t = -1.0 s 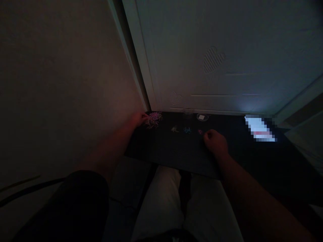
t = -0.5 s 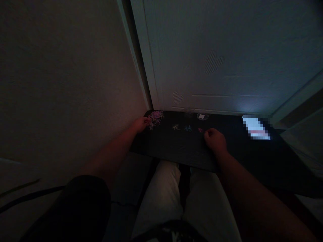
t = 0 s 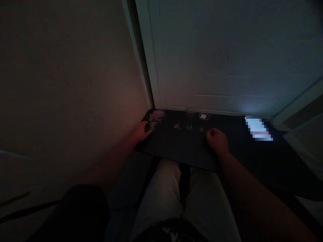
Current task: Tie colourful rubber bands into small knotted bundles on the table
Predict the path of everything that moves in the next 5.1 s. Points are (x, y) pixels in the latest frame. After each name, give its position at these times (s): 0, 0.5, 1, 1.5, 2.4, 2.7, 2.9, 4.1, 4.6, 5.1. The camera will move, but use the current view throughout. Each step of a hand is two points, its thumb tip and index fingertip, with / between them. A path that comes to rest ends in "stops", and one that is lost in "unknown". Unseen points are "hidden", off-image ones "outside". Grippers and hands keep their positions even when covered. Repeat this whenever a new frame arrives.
small tangle of coloured rubber bands: hidden (153, 125) (153, 125) (149, 123) (187, 141) (188, 141) (187, 140) (189, 141) stops
left hand: (151, 130)/(148, 122) (153, 124)/(154, 123) (153, 125)/(152, 125) (149, 121)/(149, 122) (186, 140)/(190, 137) (180, 138)/(186, 134) (181, 140)/(186, 137) (184, 142)/(188, 138) (188, 142)/(189, 142) (188, 141)/(189, 142)
right hand: (208, 133)/(207, 135) (207, 132)/(207, 134) (207, 132)/(207, 134) (207, 133)/(207, 135) (202, 141)/(200, 141) (193, 145)/(191, 140) (190, 144)/(188, 141) (194, 139)/(192, 140) (193, 140)/(191, 141) (191, 142)/(190, 141)

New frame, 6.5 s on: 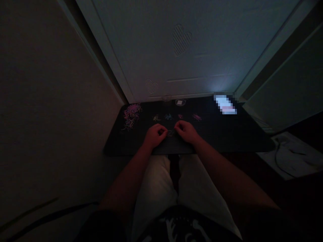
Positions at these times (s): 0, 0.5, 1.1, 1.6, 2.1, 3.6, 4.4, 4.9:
right hand: (175, 128)/(175, 129) (173, 131)/(172, 132) (174, 132)/(173, 132) (174, 132)/(174, 132) (174, 132)/(173, 131) (172, 133)/(171, 134) stops

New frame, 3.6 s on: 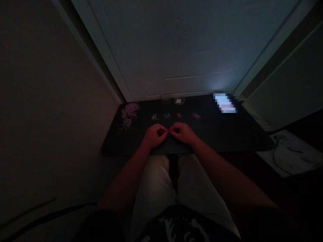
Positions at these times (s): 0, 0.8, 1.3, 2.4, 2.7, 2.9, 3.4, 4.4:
left hand: (166, 133)/(166, 133) (166, 133)/(166, 131) (167, 133)/(167, 133) (167, 133)/(167, 133) (167, 133)/(166, 133) (166, 132)/(165, 133) (163, 128)/(162, 129) (162, 127)/(161, 128)
right hand: (171, 133)/(169, 133) (171, 134)/(170, 134) (171, 135)/(170, 133) (170, 133)/(168, 132) (171, 133)/(170, 133) (171, 133)/(170, 133) (173, 130)/(172, 130) (177, 128)/(172, 128)

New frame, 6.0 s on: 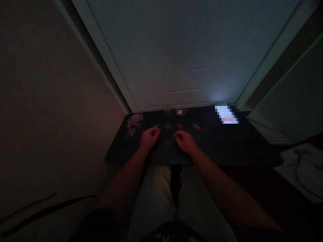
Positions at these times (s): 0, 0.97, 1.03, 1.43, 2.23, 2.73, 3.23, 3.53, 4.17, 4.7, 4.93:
small tangle of coloured rubber bands: (169, 144) (169, 144) (169, 144) (169, 144) (169, 144) (169, 144) (174, 137) stops
left hand: (159, 132)/(159, 130) (140, 147)/(136, 139) (141, 144)/(138, 136) (144, 134)/(139, 127) (135, 133)/(132, 130) (154, 137)/(154, 135) (172, 140)/(174, 137) stops

